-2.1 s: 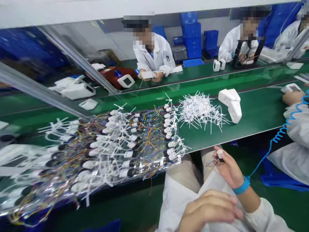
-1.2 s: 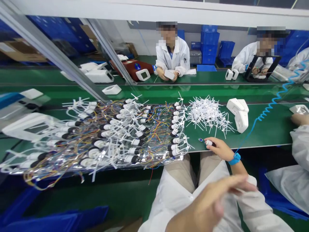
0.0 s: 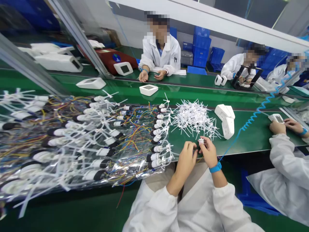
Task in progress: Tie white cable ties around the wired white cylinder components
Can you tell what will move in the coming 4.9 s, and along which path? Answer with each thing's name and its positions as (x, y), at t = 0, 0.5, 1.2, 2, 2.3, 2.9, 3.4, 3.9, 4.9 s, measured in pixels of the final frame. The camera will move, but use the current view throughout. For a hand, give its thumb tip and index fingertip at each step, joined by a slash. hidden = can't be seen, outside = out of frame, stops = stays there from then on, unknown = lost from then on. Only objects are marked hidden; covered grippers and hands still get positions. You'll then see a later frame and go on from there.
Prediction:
wired white cylinder component: (201, 142) (201, 142) (198, 141) (195, 143) (196, 143) (194, 140) (194, 141) (194, 143) (192, 141)
white cross-shaped tie: hidden hidden hidden hidden (205, 133) (205, 136) (203, 138) (204, 138) (214, 142)
left hand: (194, 150)/(197, 148) (193, 147)/(195, 145) (199, 146)/(199, 136) (196, 146)/(196, 137) (196, 146)/(197, 138) (194, 143)/(195, 135) (194, 144)/(195, 137) (195, 146)/(196, 139) (194, 142)/(192, 136)
right hand: (199, 142)/(199, 137) (200, 142)/(199, 139) (200, 140)/(200, 140) (207, 137)/(205, 138) (201, 134)/(201, 131) (206, 137)/(205, 136) (206, 140)/(204, 137) (208, 143)/(206, 136) (216, 140)/(214, 141)

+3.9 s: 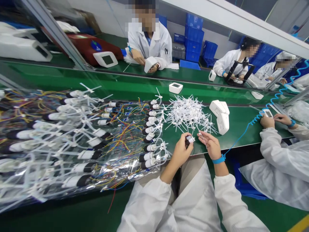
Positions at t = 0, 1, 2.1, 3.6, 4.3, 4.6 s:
wired white cylinder component: (190, 139) (188, 137) (186, 140) stops
white cross-shaped tie: (200, 135) (209, 138) (200, 140) (197, 137) (197, 136) (196, 134)
right hand: (204, 139)/(201, 132) (212, 136)/(210, 137) (198, 134)/(197, 134) (200, 138)/(196, 132) (197, 137)/(195, 131) (193, 139)/(191, 135)

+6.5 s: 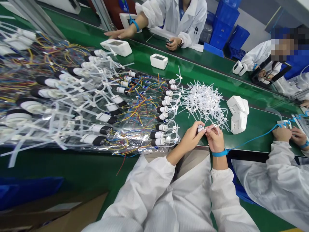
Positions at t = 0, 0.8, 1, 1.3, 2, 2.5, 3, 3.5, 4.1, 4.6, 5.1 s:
white cross-shaped tie: (212, 127) (214, 128) (214, 129) (214, 131) (211, 128) (213, 128) (214, 130) (213, 131) (213, 131) (212, 133) (215, 133)
left hand: (204, 130)/(204, 126) (204, 134)/(205, 129) (204, 134)/(205, 129) (205, 135)/(206, 133) (204, 133)/(203, 129) (205, 133)/(204, 130) (205, 135)/(206, 131) (205, 135)/(206, 131) (204, 136)/(205, 129) (203, 137)/(204, 132) (203, 138)/(203, 131)
right hand: (207, 129)/(209, 128) (205, 131)/(209, 127) (204, 132)/(208, 129) (204, 135)/(207, 133) (204, 132)/(203, 132) (205, 132)/(204, 132) (206, 133)/(206, 133) (205, 133)/(205, 132) (206, 134)/(205, 133) (205, 134)/(203, 135) (208, 134)/(205, 134)

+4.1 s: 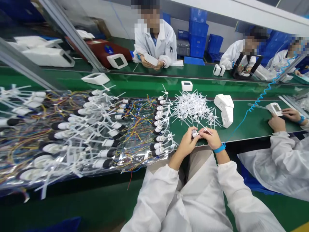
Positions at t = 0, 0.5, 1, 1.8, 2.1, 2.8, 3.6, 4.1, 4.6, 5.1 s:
left hand: (198, 136)/(197, 130) (197, 137)/(197, 132) (197, 137)/(196, 132) (196, 137)/(196, 134) (196, 135)/(195, 132) (196, 135)/(197, 132) stops
right hand: (199, 133)/(199, 133) (198, 134)/(197, 135) (200, 133)/(198, 134) (197, 134)/(196, 135) (197, 133)/(196, 134) (204, 129)/(202, 125) (202, 129)/(200, 127) (201, 129)/(200, 129) stops

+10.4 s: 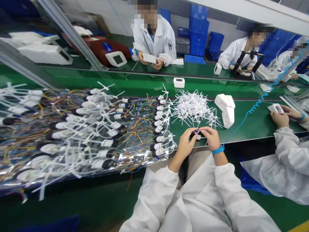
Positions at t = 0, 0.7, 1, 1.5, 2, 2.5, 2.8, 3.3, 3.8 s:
wired white cylinder component: (198, 137) (197, 136) (195, 133) (196, 139) (197, 145) (196, 146) (193, 129) (132, 99) (121, 107)
white cross-shaped tie: (201, 130) (203, 131) (200, 128) (196, 131) (195, 136) (196, 137) (190, 121) (120, 85) (113, 97)
left hand: (197, 135)/(199, 130) (200, 138)/(201, 130) (199, 134)/(200, 128) (198, 139)/(198, 135) (199, 147)/(191, 139) (200, 156)/(188, 140) (179, 175)/(179, 156) (162, 170)/(159, 158) (157, 169)/(159, 159)
right hand: (201, 131)/(199, 130) (210, 126)/(205, 127) (211, 125)/(207, 125) (200, 145)/(200, 135) (195, 155)/(196, 143) (190, 149)/(193, 141) (184, 133)/(188, 127) (117, 98)/(127, 97) (120, 113)/(121, 109)

